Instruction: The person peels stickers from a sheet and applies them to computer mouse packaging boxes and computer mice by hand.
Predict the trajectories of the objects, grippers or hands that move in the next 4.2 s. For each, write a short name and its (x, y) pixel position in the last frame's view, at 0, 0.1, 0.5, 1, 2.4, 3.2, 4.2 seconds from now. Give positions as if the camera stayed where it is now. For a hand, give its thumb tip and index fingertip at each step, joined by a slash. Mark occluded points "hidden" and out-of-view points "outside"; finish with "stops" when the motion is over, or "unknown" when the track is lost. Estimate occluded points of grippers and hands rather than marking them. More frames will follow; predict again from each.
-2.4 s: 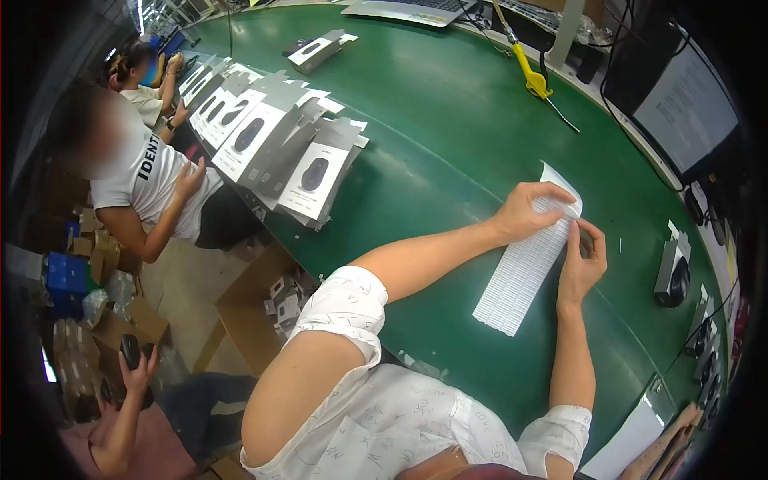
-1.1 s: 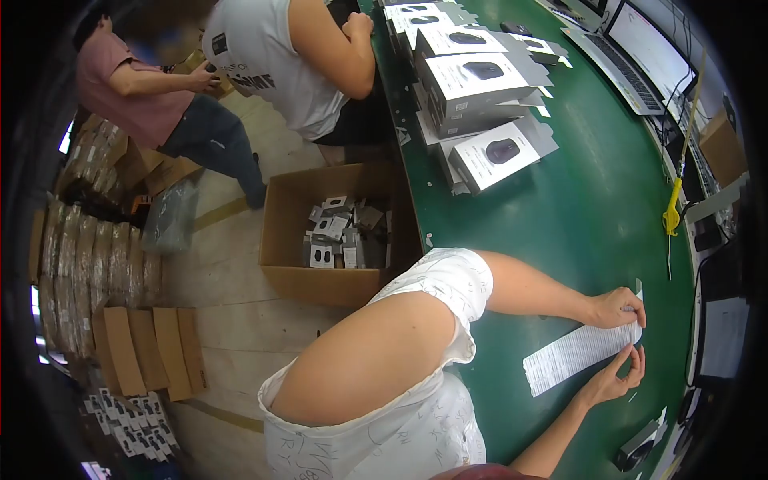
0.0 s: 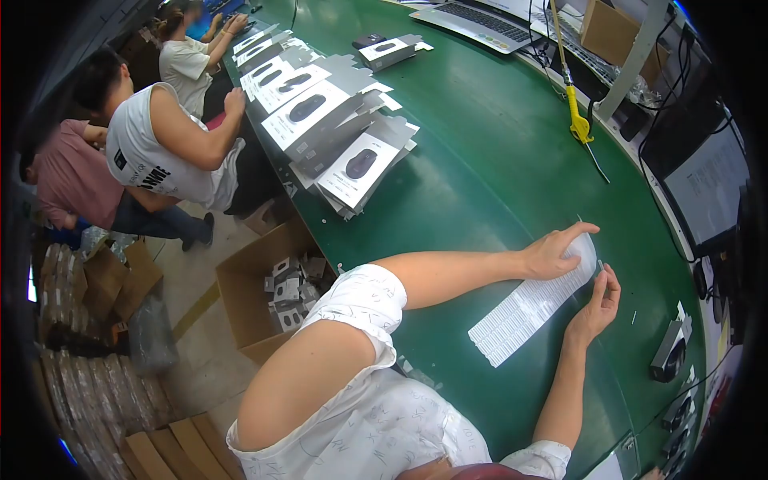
grey and white mouse box: (390, 52) (390, 52) (390, 52) (390, 52) (390, 52) (390, 52) (521, 85)
left hand: (575, 258)/(594, 228) (574, 258)/(594, 229) (574, 261)/(594, 231) (569, 265)/(591, 234) (571, 269)/(594, 234) (485, 87)/(471, 55) (512, 110)/(494, 69)

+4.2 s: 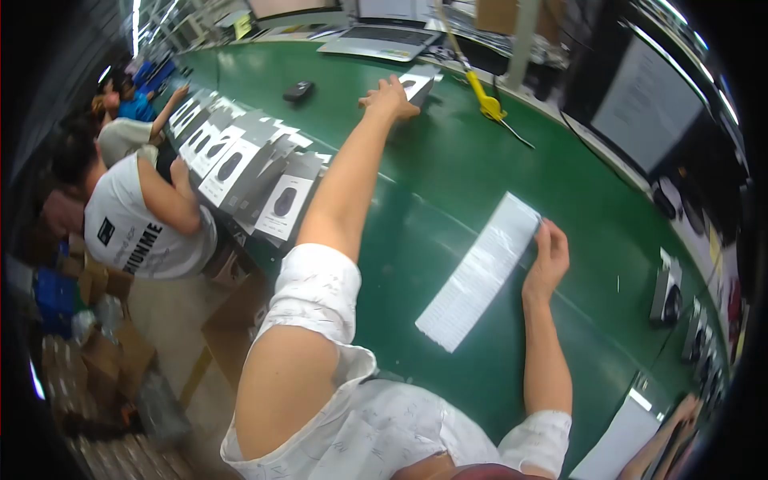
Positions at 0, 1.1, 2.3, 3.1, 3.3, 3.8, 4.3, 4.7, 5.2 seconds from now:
grey and white mouse box: (413, 88) (547, 195) (546, 173) (546, 171) (547, 171) (547, 171) (547, 178) (547, 178) (540, 168)
small sticker label: (541, 217) (555, 202) (538, 210) (538, 210) (537, 210) (537, 212) (543, 209) (543, 208) hidden
left hand: (413, 113)/(389, 81) (526, 218)/(541, 170) (524, 214)/(542, 174) (526, 214)/(542, 175) (526, 215)/(543, 178) (526, 215)/(543, 178) (525, 218)/(542, 171) (525, 220)/(543, 170) (518, 226)/(550, 186)
right hand: (544, 226)/(543, 222) (570, 213)/(565, 209) (548, 219)/(548, 218) (546, 219)/(548, 219) (547, 220)/(548, 218) (547, 220)/(550, 220) (557, 214)/(570, 212) (557, 213)/(579, 201) (518, 217)/(589, 184)

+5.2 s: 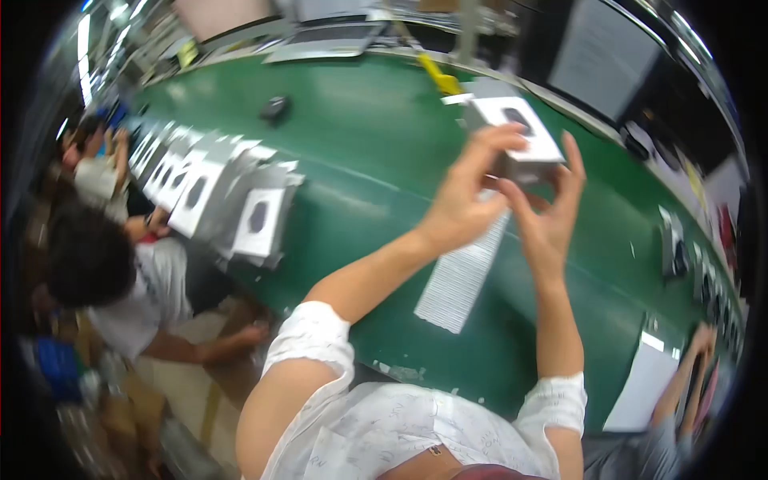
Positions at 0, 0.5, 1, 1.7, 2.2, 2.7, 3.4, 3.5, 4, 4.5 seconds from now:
grey and white mouse box: (511, 130) (556, 161) (550, 169) (547, 162) (563, 168) stops
black computer mouse: (275, 109) (275, 109) (282, 106) (455, 112) (493, 175) (499, 176) (499, 177) (498, 177) (578, 167) (606, 182)
left hand: (500, 191)/(525, 145) (407, 111)/(378, 87) (278, 101)/(255, 120) (443, 115)/(432, 112) (491, 180)/(480, 162) (489, 176)/(483, 159) (485, 174)/(482, 162) (485, 174)/(482, 162) (491, 175)/(483, 155) (493, 173)/(489, 150)
right hand: (499, 182)/(563, 137) (541, 178)/(579, 175) (537, 171)/(576, 170) (540, 177)/(585, 174) (494, 197)/(508, 167) (497, 188)/(505, 163) unknown

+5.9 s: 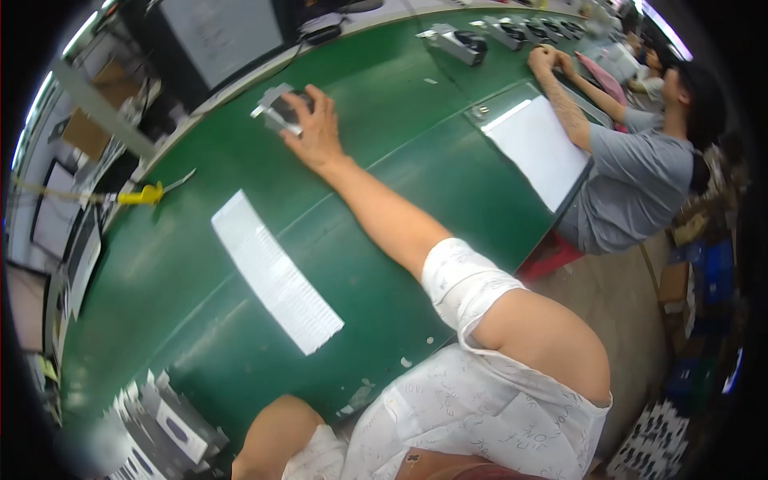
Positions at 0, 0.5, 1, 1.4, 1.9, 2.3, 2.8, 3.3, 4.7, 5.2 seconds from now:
white sticker sheet: (271, 274) (271, 274) (271, 274) (271, 274) (272, 260) (257, 273) stops

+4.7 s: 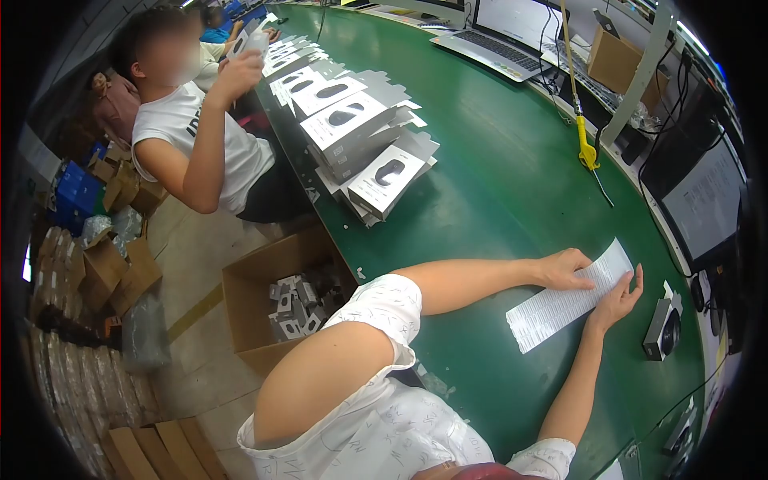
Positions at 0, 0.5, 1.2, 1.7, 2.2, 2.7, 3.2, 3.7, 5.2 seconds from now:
white sticker sheet: (570, 299) (569, 301) (569, 299) (569, 299) (568, 300) (566, 299) (569, 297) (590, 292) (613, 288)
left hand: (590, 288)/(590, 281) (594, 287)/(591, 282) (592, 285)/(590, 280) (591, 286)/(590, 279) (591, 285)/(589, 279) (593, 276)/(593, 273) (593, 272)/(595, 267) (588, 296)/(585, 286) (594, 281)/(587, 280)
right hand: (632, 274)/(639, 265) (633, 276)/(637, 267) (633, 274)/(638, 266) (633, 274)/(638, 267) (630, 273)/(636, 266) (623, 268)/(634, 258) (623, 267)/(636, 257) (641, 284)/(646, 280) (651, 297)/(653, 293)

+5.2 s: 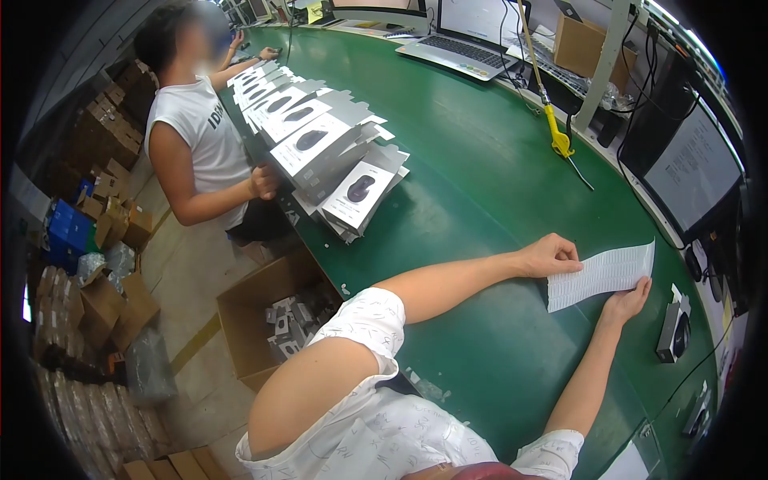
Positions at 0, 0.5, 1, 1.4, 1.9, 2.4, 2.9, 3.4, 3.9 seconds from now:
white sticker sheet: (602, 274) (576, 282) (551, 288) (553, 286) (550, 287) (549, 285) (547, 285) stops
left hand: (580, 270)/(573, 269) (581, 275)/(579, 269) (576, 254)/(576, 254) (575, 257)/(576, 254) (573, 259)/(575, 253) (571, 259)/(573, 252) (574, 260)/(575, 253) (572, 258)/(575, 253) (574, 258)/(580, 236)
right hand: (646, 277)/(647, 272) (623, 252)/(629, 241) (638, 274)/(631, 252) outside outside outside unknown

